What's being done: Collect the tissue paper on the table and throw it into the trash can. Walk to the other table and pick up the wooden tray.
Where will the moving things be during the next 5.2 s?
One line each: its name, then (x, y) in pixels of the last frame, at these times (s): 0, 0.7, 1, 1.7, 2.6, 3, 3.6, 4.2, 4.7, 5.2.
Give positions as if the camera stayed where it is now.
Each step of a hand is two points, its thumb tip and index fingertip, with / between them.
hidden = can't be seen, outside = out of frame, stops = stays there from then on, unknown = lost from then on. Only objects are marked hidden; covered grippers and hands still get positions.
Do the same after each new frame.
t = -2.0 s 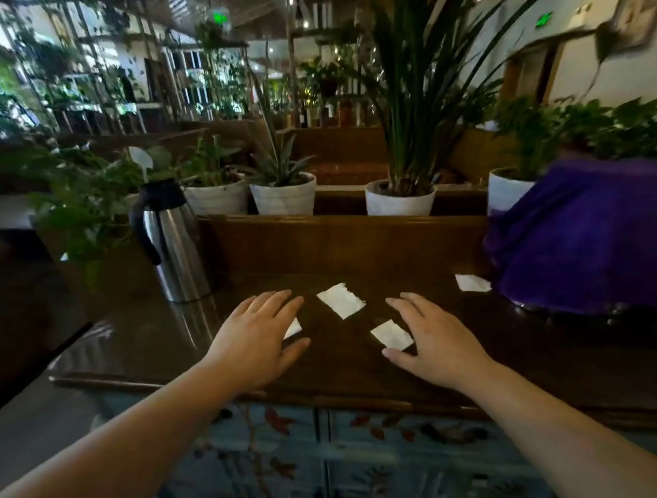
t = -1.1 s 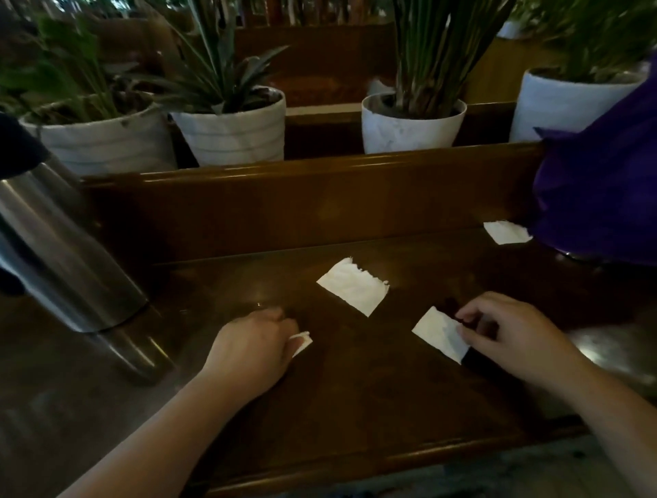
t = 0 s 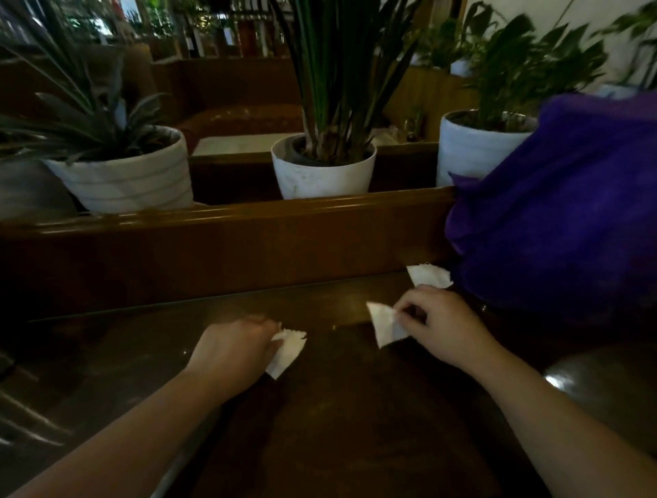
small white tissue piece: (278, 336) (348, 318) (342, 325) outside hidden hidden hidden hidden hidden hidden
torn white tissue piece: (286, 351) (360, 328) (357, 331) outside outside outside outside hidden hidden hidden
square white tissue piece: (387, 323) (416, 286) (411, 309) outside outside outside outside hidden hidden hidden
small white tissue piece: (429, 275) (414, 268) (405, 286) outside hidden hidden hidden hidden hidden hidden
left hand: (287, 335)/(289, 322) (360, 317)/(357, 311) (355, 323)/(350, 316) outside outside outside outside outside outside unknown
right hand: (394, 314)/(389, 310) (423, 275)/(422, 273) (416, 297)/(412, 292) outside outside outside outside outside unknown

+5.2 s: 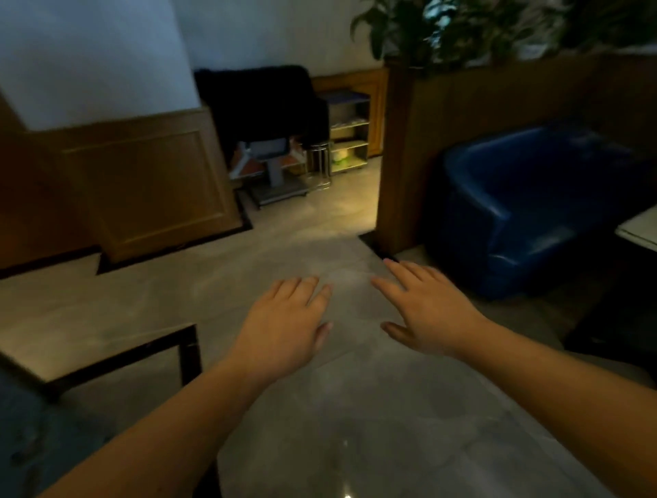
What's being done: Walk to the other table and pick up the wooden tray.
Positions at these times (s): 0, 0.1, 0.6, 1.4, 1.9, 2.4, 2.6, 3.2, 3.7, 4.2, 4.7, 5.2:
left hand: (328, 330)/(325, 288) (393, 316)/(390, 276) outside outside outside outside outside outside outside outside outside outside
right hand: (377, 320)/(370, 268) (442, 317)/(435, 263) outside outside outside outside outside outside outside outside outside outside

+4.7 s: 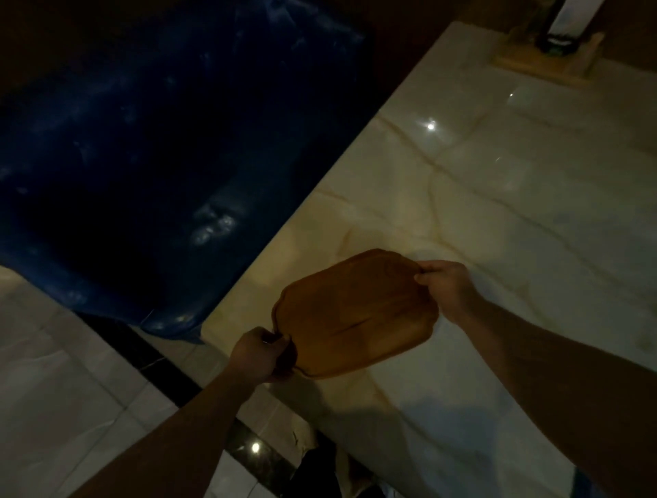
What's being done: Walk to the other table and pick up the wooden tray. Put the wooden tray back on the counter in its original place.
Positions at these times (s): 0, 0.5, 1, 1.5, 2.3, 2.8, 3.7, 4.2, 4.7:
plain wooden tray: (355, 314) (355, 305) (352, 307) (351, 309) (332, 314) (92, 484) hidden hidden hidden
left hand: (290, 334)/(279, 343) (296, 329)/(287, 346) (296, 334)/(296, 343) (295, 322)/(285, 328) (242, 295)/(236, 304) outside unknown
right hand: (415, 283)/(412, 269) (410, 266)/(405, 251) (411, 274)/(399, 257) (409, 273)/(413, 277) (414, 279)/(403, 287) (179, 375)/(183, 360) unknown

